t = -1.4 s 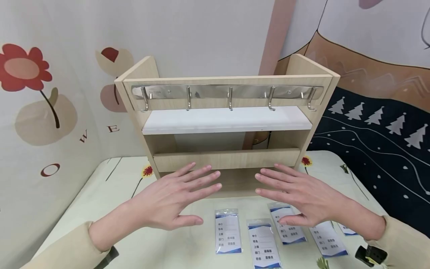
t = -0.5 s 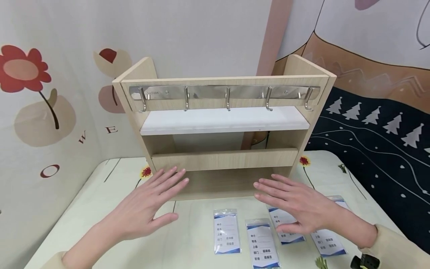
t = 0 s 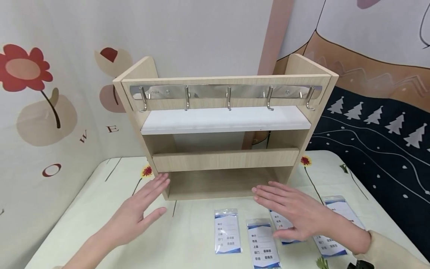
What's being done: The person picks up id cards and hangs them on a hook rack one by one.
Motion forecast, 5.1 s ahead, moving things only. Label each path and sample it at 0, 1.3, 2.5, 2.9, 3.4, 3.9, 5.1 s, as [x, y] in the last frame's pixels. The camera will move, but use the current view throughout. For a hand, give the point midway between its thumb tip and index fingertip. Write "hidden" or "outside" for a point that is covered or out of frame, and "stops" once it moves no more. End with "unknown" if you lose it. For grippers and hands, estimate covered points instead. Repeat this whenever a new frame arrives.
left hand: [162, 196] [150, 190] [158, 190] stops
right hand: [256, 217] [240, 211] [230, 209] [227, 213] [226, 214] [225, 215] [225, 219]

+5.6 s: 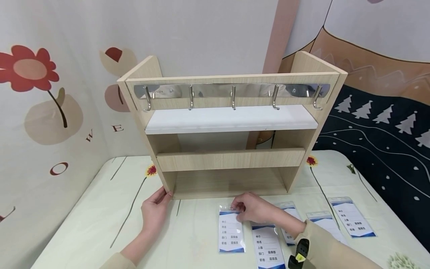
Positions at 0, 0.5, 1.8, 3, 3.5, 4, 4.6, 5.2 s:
blue and white ID card in clear sleeve: [231, 230] [229, 229] [224, 217] [212, 191] [207, 182] [203, 169] [196, 156] [184, 149]
right hand: [228, 217] [225, 211] [221, 197] [212, 181] [207, 172] [203, 158] [195, 145] [184, 135]

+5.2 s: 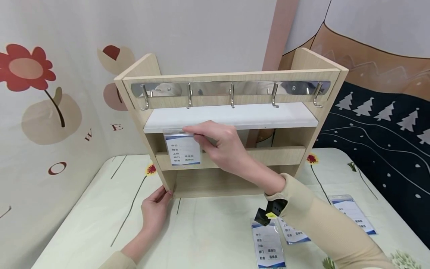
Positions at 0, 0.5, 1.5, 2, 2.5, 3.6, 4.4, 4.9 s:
blue and white ID card in clear sleeve: [183, 148] [174, 141] [160, 137] [150, 133] [147, 133] [149, 133] [149, 131] [153, 129]
right hand: [183, 134] [173, 126] [157, 122] [149, 116] [146, 115] [145, 111] [149, 110] [160, 120]

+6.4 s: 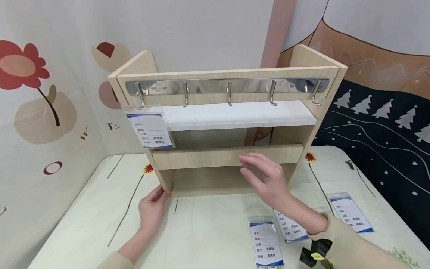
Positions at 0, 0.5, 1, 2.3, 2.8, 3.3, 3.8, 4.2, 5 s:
right hand: [233, 164] [247, 181] [254, 192] [257, 215] [258, 221] [258, 223] stops

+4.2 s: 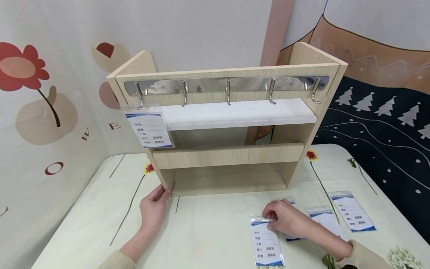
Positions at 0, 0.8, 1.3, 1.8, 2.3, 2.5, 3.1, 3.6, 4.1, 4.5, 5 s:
blue and white ID card in clear sleeve: [267, 242] [267, 242] [265, 236] [261, 227] [258, 223] [257, 223] [251, 215] [243, 199] [236, 190] [229, 181] [221, 172]
right hand: [260, 225] [260, 224] [258, 217] [256, 206] [253, 204] [253, 203] [249, 200] [244, 186] [238, 176] [231, 168] [223, 159]

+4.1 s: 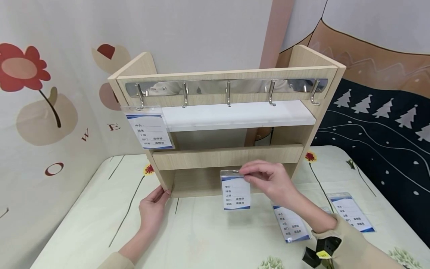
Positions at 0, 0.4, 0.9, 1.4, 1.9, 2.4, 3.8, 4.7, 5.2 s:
blue and white ID card in clear sleeve: [236, 191] [229, 182] [221, 173] [214, 166] [204, 155] [196, 147] [184, 130] [184, 129] [184, 133]
right hand: [237, 177] [231, 169] [223, 160] [215, 151] [206, 139] [197, 130] [184, 112] [184, 107] [185, 108]

